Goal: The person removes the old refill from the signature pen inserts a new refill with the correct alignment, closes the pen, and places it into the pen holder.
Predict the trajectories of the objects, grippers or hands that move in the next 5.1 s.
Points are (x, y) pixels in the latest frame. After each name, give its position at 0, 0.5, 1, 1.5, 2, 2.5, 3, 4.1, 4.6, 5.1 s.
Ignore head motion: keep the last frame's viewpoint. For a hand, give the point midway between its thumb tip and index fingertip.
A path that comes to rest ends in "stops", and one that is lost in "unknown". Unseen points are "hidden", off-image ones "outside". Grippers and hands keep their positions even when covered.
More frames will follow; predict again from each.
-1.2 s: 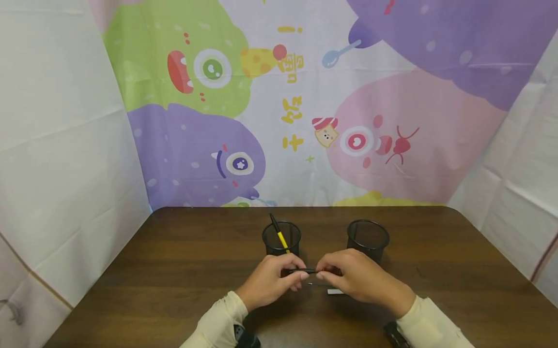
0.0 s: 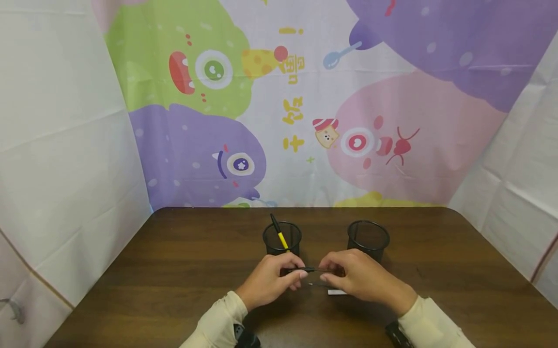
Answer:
right hand: (316, 269) (319, 267) (324, 262) (328, 263) (326, 264) (325, 264) (325, 263) (323, 263) (321, 265) (319, 266)

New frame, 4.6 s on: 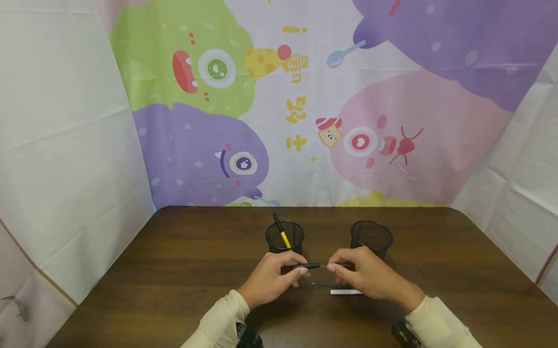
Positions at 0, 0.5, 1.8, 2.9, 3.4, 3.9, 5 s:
right hand: (323, 265) (321, 266) (320, 268) (318, 267) (325, 270) (334, 275) (340, 289)

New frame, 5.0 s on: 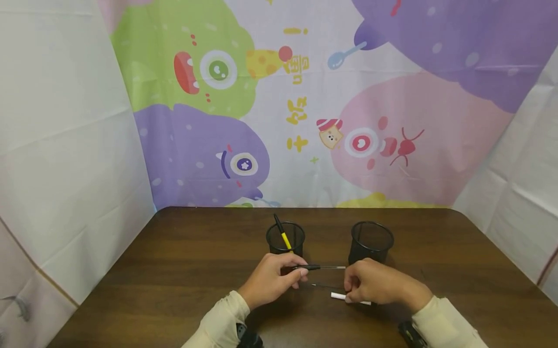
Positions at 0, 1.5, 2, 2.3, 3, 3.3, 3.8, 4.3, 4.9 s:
white pen barrel: (350, 299) (342, 286) (351, 282) (351, 281) (355, 276) (357, 278) (357, 277) (349, 271) (342, 271)
right hand: (341, 290) (340, 282) (340, 273) (341, 271) (345, 268) (346, 268) (345, 268) (343, 269) (335, 269)

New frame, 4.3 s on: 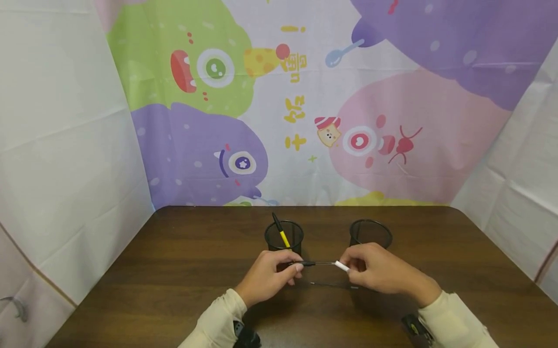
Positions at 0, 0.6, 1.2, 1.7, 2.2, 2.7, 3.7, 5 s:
white pen barrel: (348, 270) (340, 270) (332, 271) (336, 270) (336, 268) (336, 268) (331, 269) (333, 265)
right hand: (341, 267) (333, 268) (327, 269) (325, 268) (323, 265) (322, 266) (321, 265) (325, 258)

